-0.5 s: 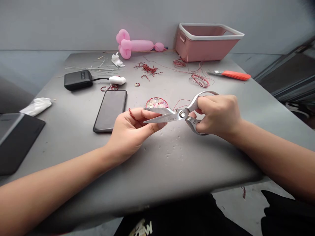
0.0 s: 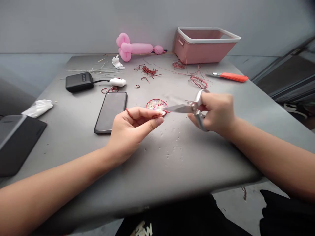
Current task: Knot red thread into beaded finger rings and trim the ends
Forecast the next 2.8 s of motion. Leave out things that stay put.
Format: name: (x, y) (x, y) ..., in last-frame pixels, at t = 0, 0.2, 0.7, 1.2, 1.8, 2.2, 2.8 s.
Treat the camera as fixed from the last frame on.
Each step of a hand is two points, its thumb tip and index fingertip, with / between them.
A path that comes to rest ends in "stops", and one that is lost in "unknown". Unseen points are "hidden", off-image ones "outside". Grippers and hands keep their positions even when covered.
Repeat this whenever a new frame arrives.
silver scissors: (192, 108) (215, 81) (215, 93) (226, 84) stops
red thread ring with purple bead: (163, 115) (163, 115) (165, 125) (145, 133) stops
white earbud case: (118, 82) (118, 82) (118, 82) (118, 82) (116, 79) (111, 72) (109, 74)
left hand: (166, 120)/(159, 117) (165, 119)/(157, 114) (166, 126)/(165, 122) (146, 106)/(145, 99) (111, 88)/(116, 71) (113, 81)/(111, 68) (113, 81)/(110, 67)
right hand: (191, 109)/(205, 112) (197, 91)/(218, 102) (222, 106)/(230, 103) (198, 93)/(197, 94) (124, 87)/(116, 82) (119, 70)/(112, 69) (123, 64)/(121, 62)

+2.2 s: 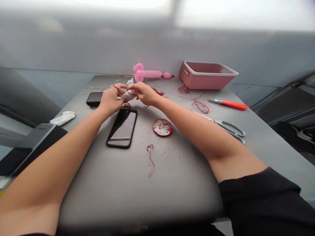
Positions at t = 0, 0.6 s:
right hand: (134, 92)/(128, 91) (138, 88)/(137, 86)

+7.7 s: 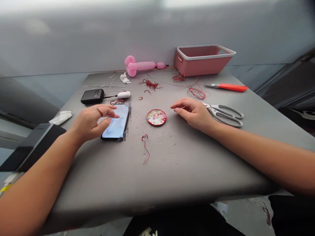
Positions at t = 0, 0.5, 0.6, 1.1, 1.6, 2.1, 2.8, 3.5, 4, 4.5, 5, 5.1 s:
red thread ring with purple bead: (145, 139) (145, 139) (145, 139) (145, 139) (145, 139) (145, 139) (145, 139) (145, 139) (145, 139) (156, 134) (155, 136) (156, 137)
black smartphone: (116, 122) (116, 122) (116, 122) (116, 122) (116, 122) (123, 119) (117, 121) stops
left hand: (107, 118)/(115, 119) (108, 123)/(119, 118) (109, 123)/(120, 117) (109, 123)/(115, 120) (118, 116)/(112, 105) (130, 118)/(118, 107) (131, 110)/(122, 103) (131, 112)/(119, 103) (145, 138)/(148, 139) (159, 135)/(152, 135) (152, 137)/(152, 138) (152, 137)/(154, 138)
right hand: (176, 110)/(171, 110) (176, 110)/(171, 110) (176, 110)/(171, 110) (175, 110)/(171, 110) (176, 110)/(171, 110) (177, 109)/(172, 109) (177, 110)/(172, 111) (176, 110)/(171, 110) (177, 112)/(171, 112) (166, 130)/(161, 132) (165, 134)/(166, 139) (166, 131)/(166, 137)

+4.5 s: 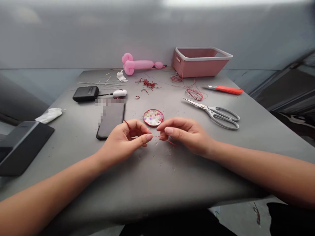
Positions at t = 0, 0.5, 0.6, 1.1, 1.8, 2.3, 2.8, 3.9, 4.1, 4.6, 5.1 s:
red thread ring with purple bead: (152, 136) (151, 138) (152, 139) (152, 136) (150, 134) (149, 133) (150, 131) (149, 133) (157, 149) (150, 134) (155, 143)
left hand: (155, 136)/(148, 136) (148, 138)/(148, 139) (148, 138)/(150, 140) (149, 138)/(151, 136) (150, 137)/(148, 140) (147, 136)/(146, 138) (151, 130)/(148, 133) (153, 133)/(146, 137) (157, 153)/(154, 156) (155, 133)/(149, 138) (153, 143)/(154, 147)
right hand: (163, 131)/(157, 134) (162, 135)/(163, 140) (162, 133)/(163, 138) (162, 134)/(162, 136) (160, 149)/(158, 145) (160, 134)/(158, 136) (164, 126)/(160, 132) (170, 124)/(169, 130) (167, 129)/(168, 135) (180, 133)/(172, 145) (176, 135)/(173, 147)

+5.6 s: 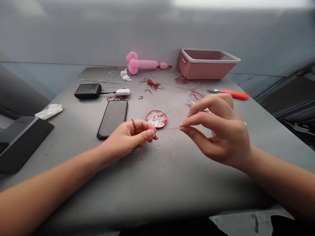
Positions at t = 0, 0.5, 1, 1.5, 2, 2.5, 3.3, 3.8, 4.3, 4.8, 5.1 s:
red thread ring with purple bead: (154, 134) (146, 127) (158, 142) (162, 144) (165, 149) (166, 150) (162, 147) (161, 150) (159, 146) (152, 160) (151, 157)
left hand: (158, 131)/(154, 135) (153, 128)/(149, 129) (160, 145)/(158, 146) (163, 142)/(160, 158) (167, 155)/(166, 158) (163, 159)/(168, 160) (161, 153)/(163, 145) (163, 155)/(166, 150) (143, 123)/(146, 130) (137, 121)/(149, 133) (155, 134)/(158, 132)
right hand: (185, 124)/(184, 131) (177, 133)/(172, 128) (163, 145)/(164, 154) (168, 146)/(157, 145) (172, 148)/(167, 153) (175, 148)/(174, 158) (170, 148)/(166, 150) (165, 152)/(163, 156) (164, 147)/(161, 150) (157, 159)/(155, 164) (154, 158)/(154, 161)

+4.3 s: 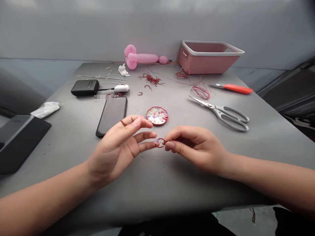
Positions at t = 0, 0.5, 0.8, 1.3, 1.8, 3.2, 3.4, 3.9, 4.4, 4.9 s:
red thread ring with purple bead: (160, 143) (153, 158) (153, 155) (160, 138) (162, 143) (161, 141) (159, 137) (158, 142) (162, 145) (164, 144)
left hand: (144, 119)/(147, 126) (137, 117)/(150, 130) (157, 131)/(159, 129) (162, 143)/(165, 136) (164, 143)/(163, 140) (163, 137)/(161, 138) (167, 142)/(161, 136) (164, 146)/(161, 134) (166, 144)/(160, 142) (165, 145)/(158, 145)
right hand: (165, 144)/(163, 147) (158, 156)/(157, 162) (156, 155)/(156, 158) (164, 143)/(160, 147) (166, 147)/(165, 153) (165, 146)/(166, 147) (163, 143)/(164, 146) (162, 145)/(163, 150) (170, 137)/(167, 128) (167, 143)/(166, 144)

